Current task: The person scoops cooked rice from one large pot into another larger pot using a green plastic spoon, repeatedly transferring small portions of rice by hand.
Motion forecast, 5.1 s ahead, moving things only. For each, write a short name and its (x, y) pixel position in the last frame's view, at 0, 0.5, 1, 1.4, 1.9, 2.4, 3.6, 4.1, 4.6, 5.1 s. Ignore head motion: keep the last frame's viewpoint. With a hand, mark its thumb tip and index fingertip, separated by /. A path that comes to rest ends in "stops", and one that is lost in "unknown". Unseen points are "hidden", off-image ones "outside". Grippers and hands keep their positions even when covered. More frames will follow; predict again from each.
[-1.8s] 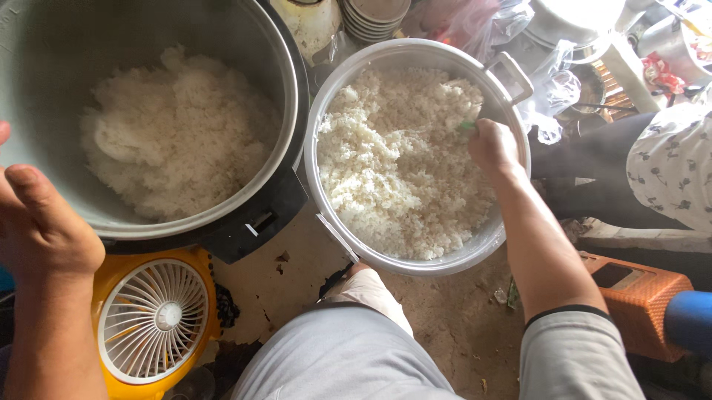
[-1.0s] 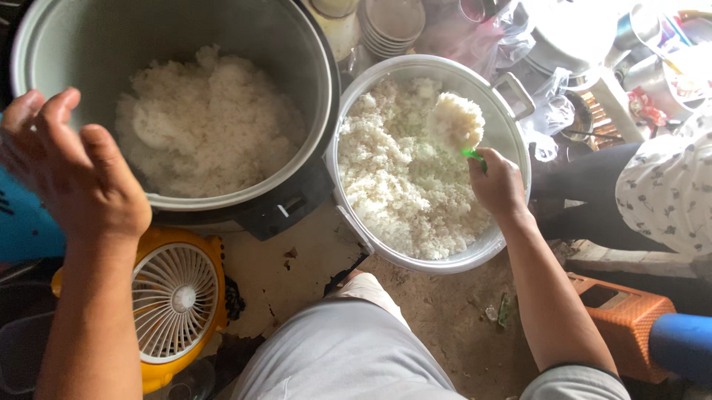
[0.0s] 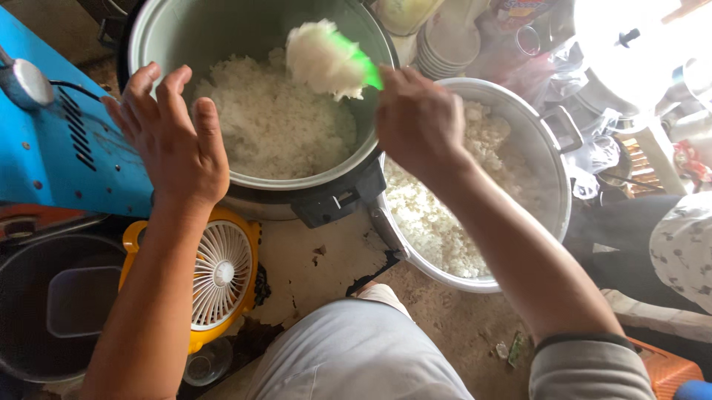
green plastic rice spoon: (363, 67) (543, 133) (533, 186) (507, 239) (485, 253) (465, 244) (413, 56) (484, 124) (525, 225) (498, 215)
left hand: (201, 110)/(186, 81) (197, 109)/(185, 79) (176, 118)/(175, 132) (179, 135)/(195, 116) (181, 130)/(195, 117) (174, 113)/(183, 118) (193, 106)/(177, 80) (190, 109)/(178, 83) (198, 113)/(188, 81) (202, 114)/(191, 79)
right hand: (391, 89)/(388, 66) (568, 144)/(575, 135) (557, 191)/(555, 185) (530, 234)/(534, 239) (496, 254)/(487, 249) (477, 250)/(468, 245) (444, 63)/(426, 54) (516, 141)/(517, 137) (543, 231)/(547, 223) (505, 225)/(498, 219)

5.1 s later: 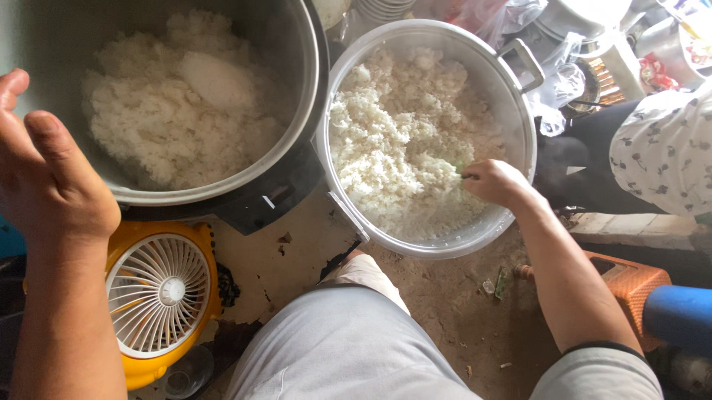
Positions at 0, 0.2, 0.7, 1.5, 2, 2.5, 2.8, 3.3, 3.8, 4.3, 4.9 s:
green plastic rice spoon: (461, 172) (457, 177) (474, 170) (458, 148) (457, 68) outside (438, 119) (415, 165) (390, 172) (425, 153) (444, 85)
left hand: (42, 141)/(25, 96) (39, 139)/(21, 92) (41, 131)/(31, 98) (34, 133)/(21, 95) (36, 133)/(23, 95) (29, 140)/(18, 101) (34, 141)/(20, 103) (42, 139)/(30, 103) (35, 136)/(26, 99) (29, 136)/(19, 99) (37, 134)/(25, 99)
right hand: (469, 182)/(462, 176) (465, 183)/(460, 180) (484, 180)/(476, 176) (471, 159)/(461, 153) (483, 87)/(488, 86) (294, 28)/outside (465, 128)/(461, 116) (428, 172)/(429, 168) (396, 177)/(393, 176) (431, 161)/(429, 159) (459, 94)/(455, 89)

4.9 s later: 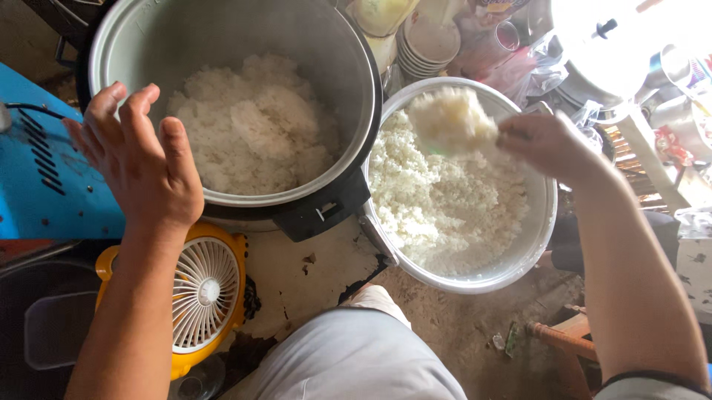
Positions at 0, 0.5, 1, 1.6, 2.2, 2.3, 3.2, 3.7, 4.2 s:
green plastic rice spoon: (484, 131) (321, 46) (509, 188) (465, 228) (435, 228) (442, 227) (486, 199) (502, 179) (395, 78)
right hand: (497, 140)/(493, 135) (369, 75)/(354, 46) (534, 199)/(535, 191) (487, 232)/(482, 229) (444, 231)/(438, 232) (450, 231)/(445, 232) (497, 202)/(487, 200) (515, 183)/(504, 182) (424, 81)/(419, 89)

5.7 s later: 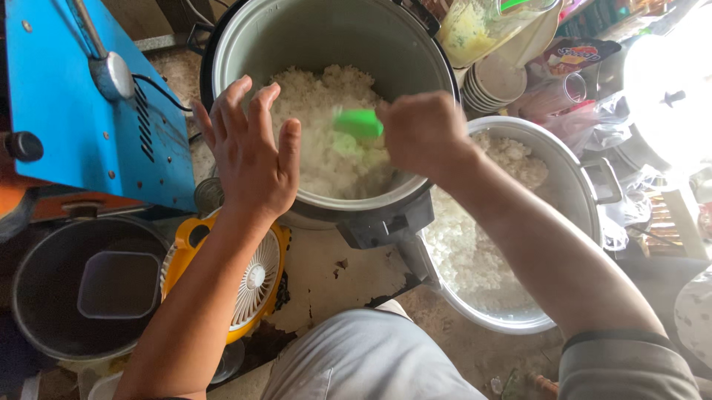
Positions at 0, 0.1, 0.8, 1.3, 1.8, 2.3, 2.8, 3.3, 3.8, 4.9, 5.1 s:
green plastic rice spoon: (365, 123) (367, 130) (544, 146) (535, 219) (546, 218) (543, 224) (541, 222) (521, 171) (493, 164) (467, 215) (488, 215)
left hand: (293, 123)/(273, 90) (294, 123)/(275, 90) (290, 119)/(274, 94) (290, 120)/(277, 92) (418, 148)/(419, 118) (452, 128)/(448, 115) (529, 131)/(527, 132) (534, 133)/(538, 120) (437, 122)/(439, 102) (309, 137)/(288, 94) (309, 139)/(287, 96)
right hand: (391, 140)/(392, 130) (394, 141)/(396, 135) (585, 172)/(585, 159) (554, 231)/(556, 223) (565, 229)/(570, 229) (558, 244)/(564, 241) (557, 239)/(562, 237) (544, 195)/(542, 186) (520, 178)/(529, 182) (473, 218)/(469, 220) (496, 220)/(494, 218)

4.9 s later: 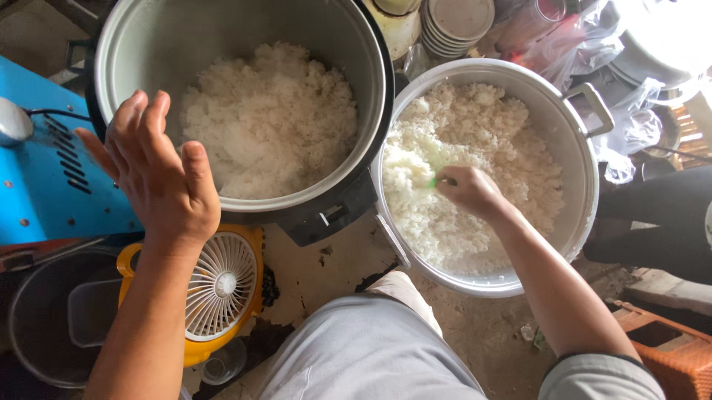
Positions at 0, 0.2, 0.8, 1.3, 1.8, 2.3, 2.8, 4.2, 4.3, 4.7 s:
green plastic rice spoon: (434, 181) (454, 178) (500, 157) (438, 87) (431, 58) (466, 107) (433, 122) (496, 146) (500, 140) (466, 72)
right hand: (440, 184)/(438, 187) (462, 182)/(462, 180) (508, 162)/(509, 155) (459, 96)/(455, 93) (466, 79)/(467, 67) (491, 110)/(489, 102) (444, 123)/(445, 114) (501, 151)/(500, 151) (507, 145)/(504, 143) (473, 82)/(474, 78)

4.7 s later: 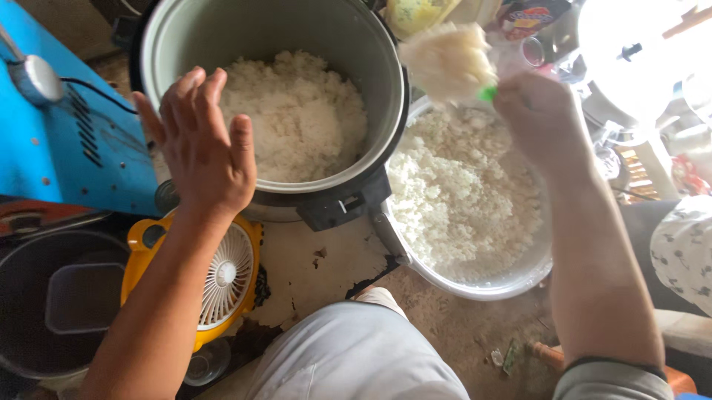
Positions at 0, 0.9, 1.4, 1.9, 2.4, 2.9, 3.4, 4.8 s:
green plastic rice spoon: (485, 91) (358, 80) (507, 126) (460, 123) (443, 141) (485, 170) (520, 138) (454, 145)
right hand: (492, 100)/(491, 97) (397, 91)/(402, 90) (523, 138)/(530, 133) (475, 130)/(472, 122) (450, 148)/(445, 144) (492, 176)/(489, 172) (531, 149)/(523, 149) (486, 160)/(481, 149)

